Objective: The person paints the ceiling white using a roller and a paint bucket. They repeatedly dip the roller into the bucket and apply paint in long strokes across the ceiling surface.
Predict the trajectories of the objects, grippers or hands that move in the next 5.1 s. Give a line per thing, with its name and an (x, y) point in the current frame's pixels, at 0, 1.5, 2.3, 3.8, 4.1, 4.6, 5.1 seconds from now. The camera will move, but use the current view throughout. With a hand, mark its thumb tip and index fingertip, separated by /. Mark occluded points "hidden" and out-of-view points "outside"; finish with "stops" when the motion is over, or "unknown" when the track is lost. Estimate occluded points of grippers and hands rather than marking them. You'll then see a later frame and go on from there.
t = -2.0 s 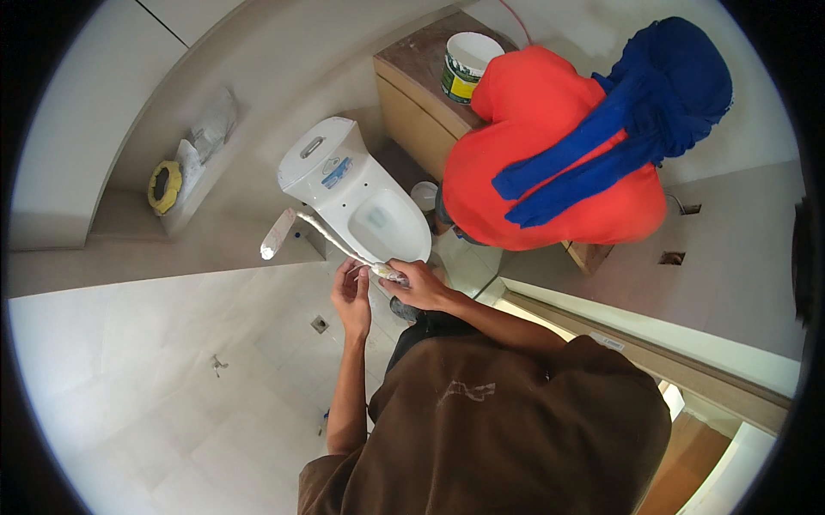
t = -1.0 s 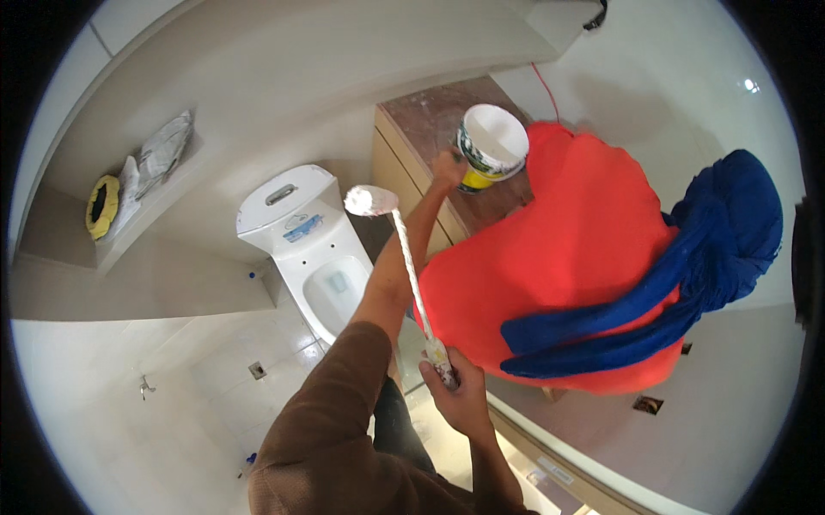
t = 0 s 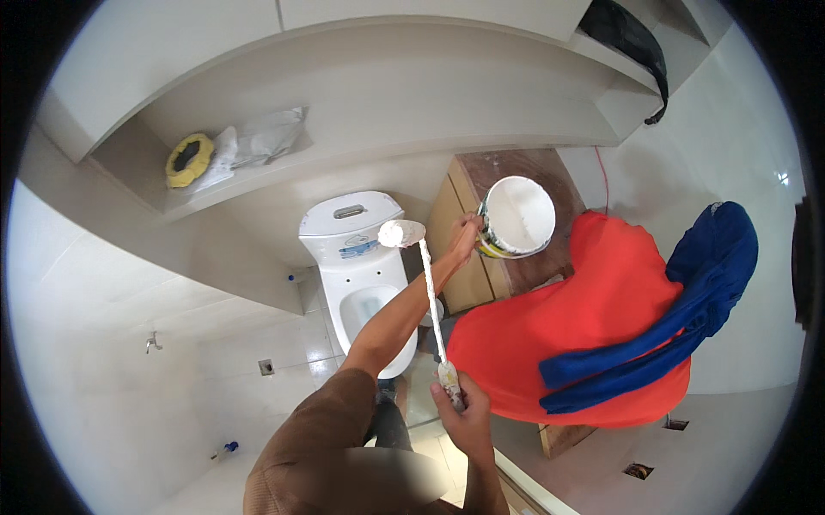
small long-handled paint roller: (431, 291) (342, 329) (335, 329) (342, 337) (339, 338) (342, 333) (358, 352)
green and yellow paint bucket: (517, 219) (251, 375) (238, 367) (252, 354) (252, 355) (257, 362) (264, 371)
left hand: (480, 223)/(478, 228) (287, 379)/(280, 384) (281, 378)/(275, 384) (282, 381)/(276, 388) (282, 380)/(276, 387) (283, 382)/(276, 388) (278, 378)/(273, 381)
right hand: (434, 387)/(438, 378) (388, 388)/(364, 347) (381, 394)/(360, 352) (392, 411)/(376, 367) (379, 401)/(366, 363) (381, 394)/(370, 356) (430, 426)/(417, 395)

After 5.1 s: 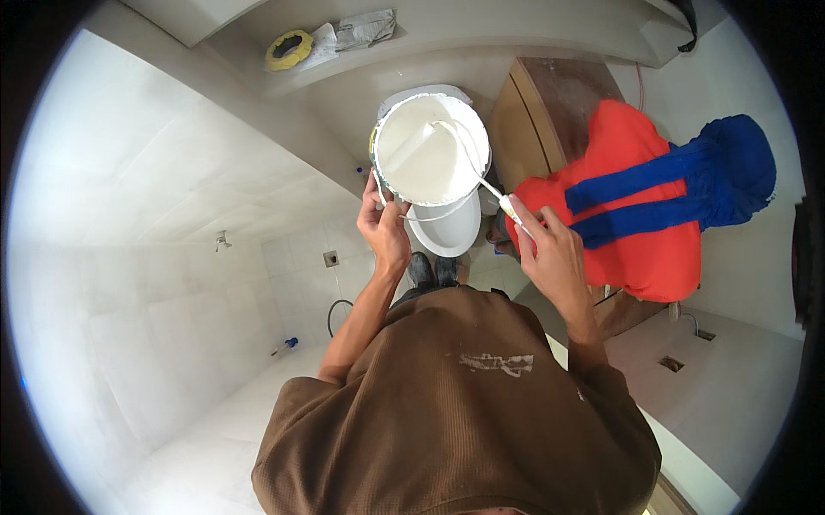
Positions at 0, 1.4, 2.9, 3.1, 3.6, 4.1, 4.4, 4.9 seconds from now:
small long-handled paint roller: (472, 167) (483, 145) (343, 198) (345, 207) (343, 225) (186, 198) hidden hidden
green and yellow paint bucket: (429, 149) (418, 141) (307, 216) (301, 225) (299, 253) (314, 270) (328, 278) (346, 274)
left hand: (396, 202)/(392, 203) (380, 205)/(381, 204) (325, 275)/(328, 274) (332, 279)/(322, 275) (339, 291)/(333, 292) (360, 310)/(346, 308) (373, 317)/(359, 315) (388, 334)/(366, 333)
right hand: (522, 230)/(514, 201) (521, 216)/(525, 194) (420, 194)/(400, 178) (413, 193)/(391, 181) (409, 183)/(383, 183) (305, 124)/(256, 127) unknown

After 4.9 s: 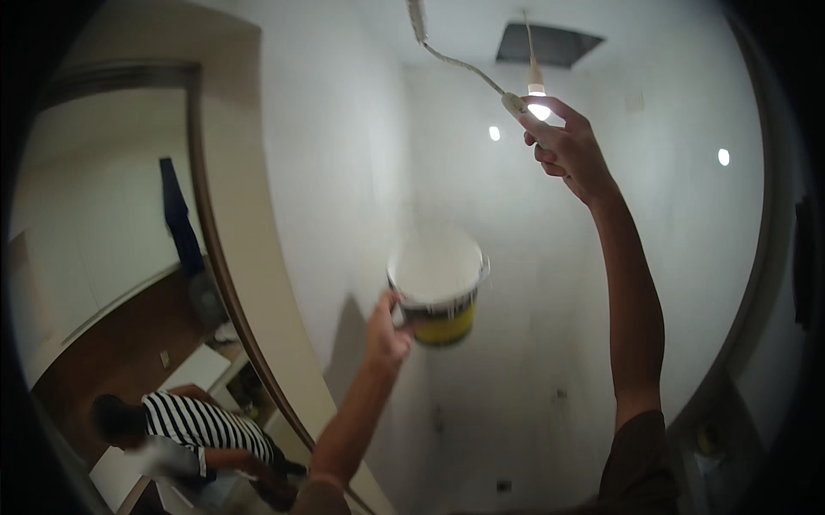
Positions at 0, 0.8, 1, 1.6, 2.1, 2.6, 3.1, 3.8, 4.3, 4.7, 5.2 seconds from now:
small long-handled paint roller: (472, 70) (485, 303) (492, 304) (460, 33) outside outside outside outside outside outside (679, 12)
green and yellow paint bucket: (437, 288) (438, 317) (446, 317) (439, 330) (438, 334) (428, 348) (437, 344) (436, 340) (436, 334) stops
left hand: (389, 289)/(397, 288) (392, 326)/(399, 324) (402, 325)/(409, 324) (391, 328)/(396, 323) (380, 331)/(382, 323) (366, 346)/(369, 339) (372, 344)/(372, 337) (368, 342)/(370, 337) (366, 337)/(373, 329) stops
right hand: (522, 119)/(517, 108) (545, 362)/(532, 350) (552, 353)/(535, 346) (526, 91)/(521, 84) outside outside outside outside outside (663, 33)/(656, 24) (678, 47)/(676, 39)

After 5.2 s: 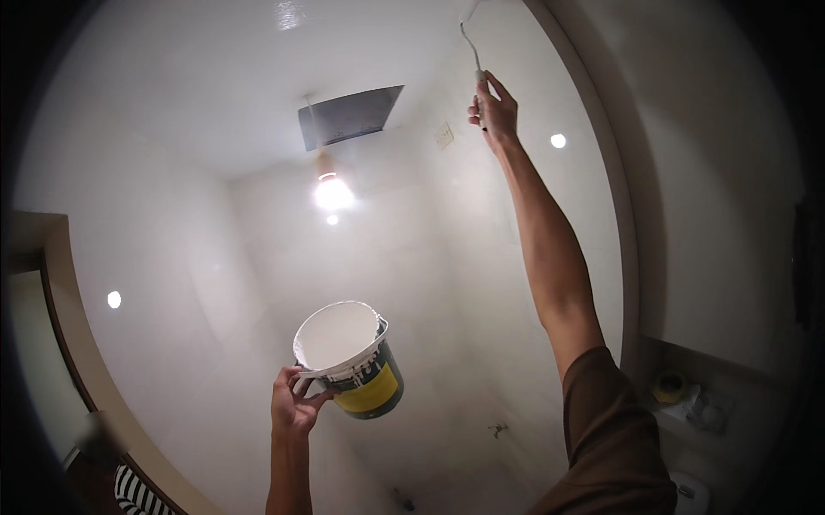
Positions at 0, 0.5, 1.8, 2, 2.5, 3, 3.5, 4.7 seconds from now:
small long-handled paint roller: (474, 50) (463, 48) (446, 27) (427, 25) (331, 40) (395, 19) (331, 30) (389, 10)
right hand: (475, 81)/(480, 73) (454, 67)/(462, 64) (437, 50)/(441, 49) (418, 48)/(425, 45) (325, 81)/(338, 67) (382, 43)/(389, 40) (325, 71)/(336, 58) (379, 37)/(375, 41)

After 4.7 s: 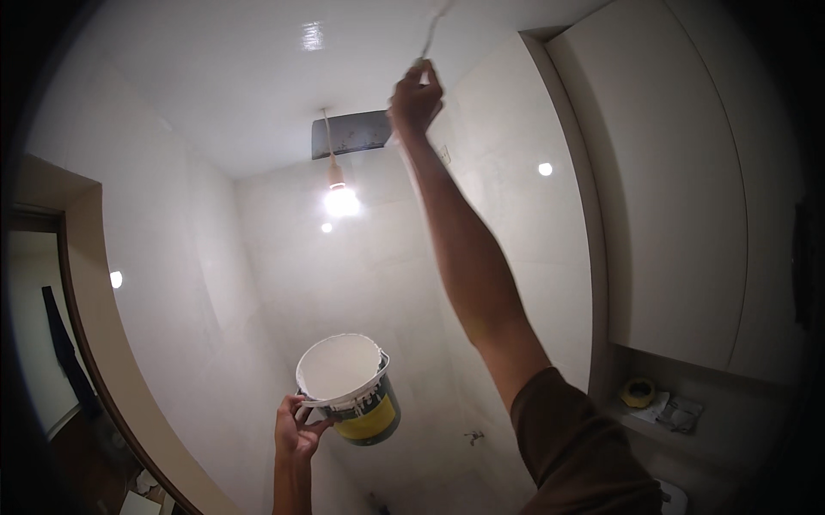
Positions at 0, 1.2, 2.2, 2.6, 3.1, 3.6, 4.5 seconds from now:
small long-handled paint roller: (429, 39) (442, 68) (397, 57) (506, 44) (475, 40) (416, 41) (396, 46)
right hand: (415, 66)/(409, 68) (428, 94)/(430, 93) (382, 92)/(392, 86) (493, 60)/(495, 61) (461, 68)/(459, 68) (408, 70)/(418, 61) (382, 86)/(393, 73)

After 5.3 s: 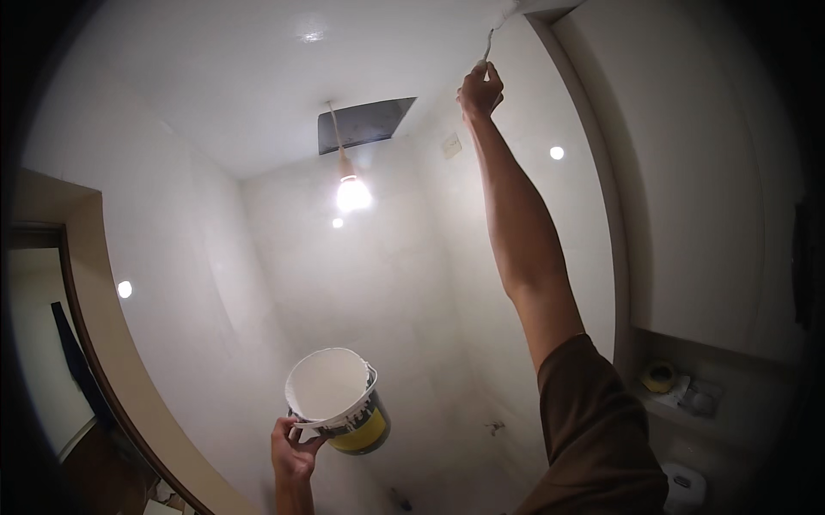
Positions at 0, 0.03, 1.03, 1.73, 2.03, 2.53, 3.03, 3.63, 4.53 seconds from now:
small long-handled paint roller: (489, 48) (488, 47) (418, 36) (471, 46) (418, 50) (313, 53) (237, 84) (322, 47) (228, 79)
left hand: (288, 419)/(295, 416) (288, 420)/(295, 416) (289, 417)/(297, 413) (288, 421)/(296, 416) (290, 422)/(296, 418) (297, 424)/(305, 420) (303, 428)/(312, 423) (305, 421)/(314, 419) (306, 429)/(312, 426)
right hand: (479, 63)/(475, 63) (477, 63)/(473, 62) (405, 62)/(402, 61) (460, 60)/(459, 61) (404, 76)/(408, 71) (295, 90)/(309, 77) (242, 116)/(251, 105) (337, 74)/(341, 70) (246, 98)/(250, 96)

